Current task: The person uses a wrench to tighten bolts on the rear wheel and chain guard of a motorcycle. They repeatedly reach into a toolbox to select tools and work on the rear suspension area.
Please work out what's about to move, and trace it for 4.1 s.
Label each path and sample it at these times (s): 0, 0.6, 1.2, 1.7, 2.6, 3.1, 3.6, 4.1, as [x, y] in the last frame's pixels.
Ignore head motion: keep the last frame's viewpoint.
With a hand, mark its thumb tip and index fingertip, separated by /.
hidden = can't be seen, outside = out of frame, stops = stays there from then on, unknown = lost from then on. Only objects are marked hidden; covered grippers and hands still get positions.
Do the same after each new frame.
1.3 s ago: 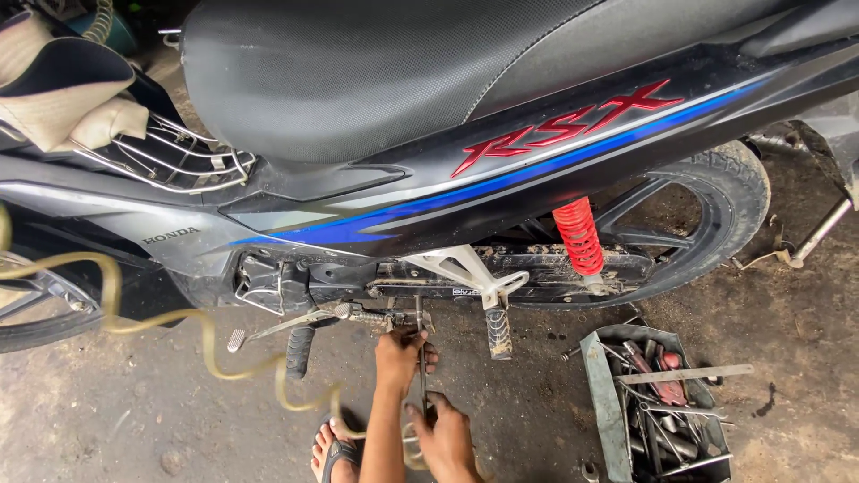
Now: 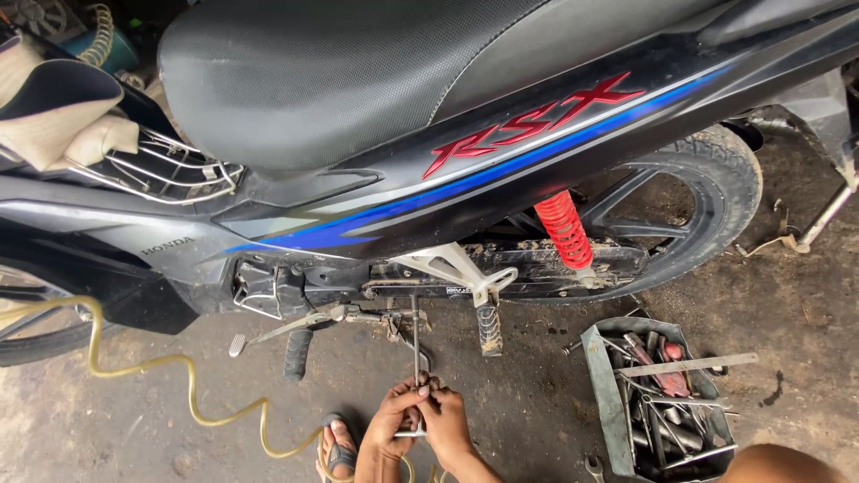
T-handle socket wrench: [416, 366] [413, 364] [406, 352] [597, 367] [635, 372] stops
motorcycle rear wheel: [655, 221] [655, 221] [655, 221] [655, 221] [655, 220] [653, 222] [609, 220] [609, 220]
yellow coiled air hose: [191, 389] [191, 389] [191, 389] [191, 389] [191, 389] [191, 389] [191, 389] [340, 451]
left hand: [423, 391]/[429, 382] [426, 394]/[425, 386] [416, 372]/[414, 368] [447, 294]/[454, 302] [452, 295]/[459, 294] [478, 318]/[474, 318] outside/[501, 482] outside
right hand: [416, 392]/[415, 407] [420, 394]/[415, 405] [414, 408]/[417, 413] [602, 409]/[615, 407] [677, 200]/[661, 201] [650, 238]/[619, 241] outside outside

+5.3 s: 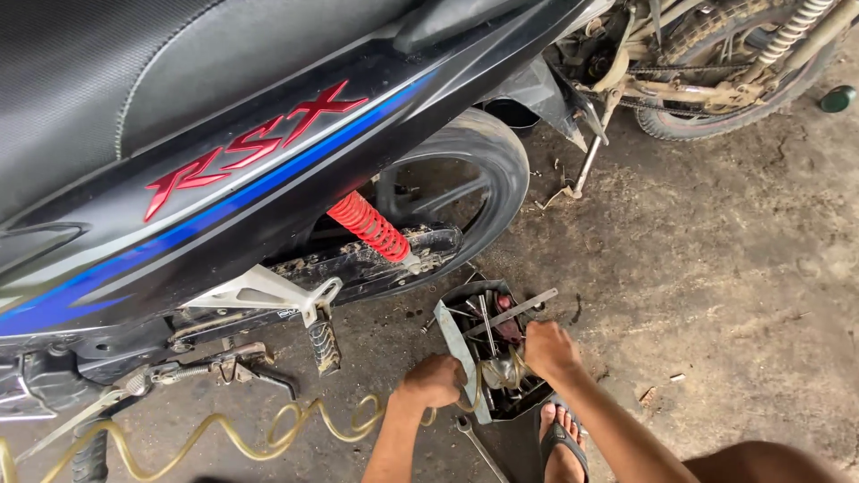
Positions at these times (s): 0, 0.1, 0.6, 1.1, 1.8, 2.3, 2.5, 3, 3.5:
yellow coiled air hose: [228, 427] [228, 417] [219, 418] [245, 443] stops
pneumatic impact wrench: [502, 372] [504, 374] [532, 359] stops
grey metal toolbox with tools: [493, 352] [493, 352] [493, 352] [493, 352] [493, 352] [493, 352] [493, 352] [506, 368] [500, 369]
silver open-end spanner: [607, 434] [607, 434] [607, 434] [607, 434] [607, 434] [605, 451] [633, 402] [575, 413] [543, 359]
thin T-handle wrench: hidden hidden hidden hidden [512, 255] [486, 284] [486, 285] [448, 318] [385, 409]
left hand: [448, 395]/[460, 387] [438, 395]/[448, 388] [375, 391]/[387, 377] [417, 442]/[404, 435] [499, 320]/[495, 305] [442, 333]/[442, 315] [447, 327]/[443, 318] [441, 365]/[430, 366] [376, 453]/[371, 452]
right hand: [535, 345]/[536, 347] [530, 338]/[534, 340] [425, 343]/[440, 364] [480, 461]/[483, 447] [578, 299]/[585, 294] [629, 448]/[621, 429] [654, 423]/[645, 411] [579, 402]/[573, 391] [559, 372]/[558, 371]

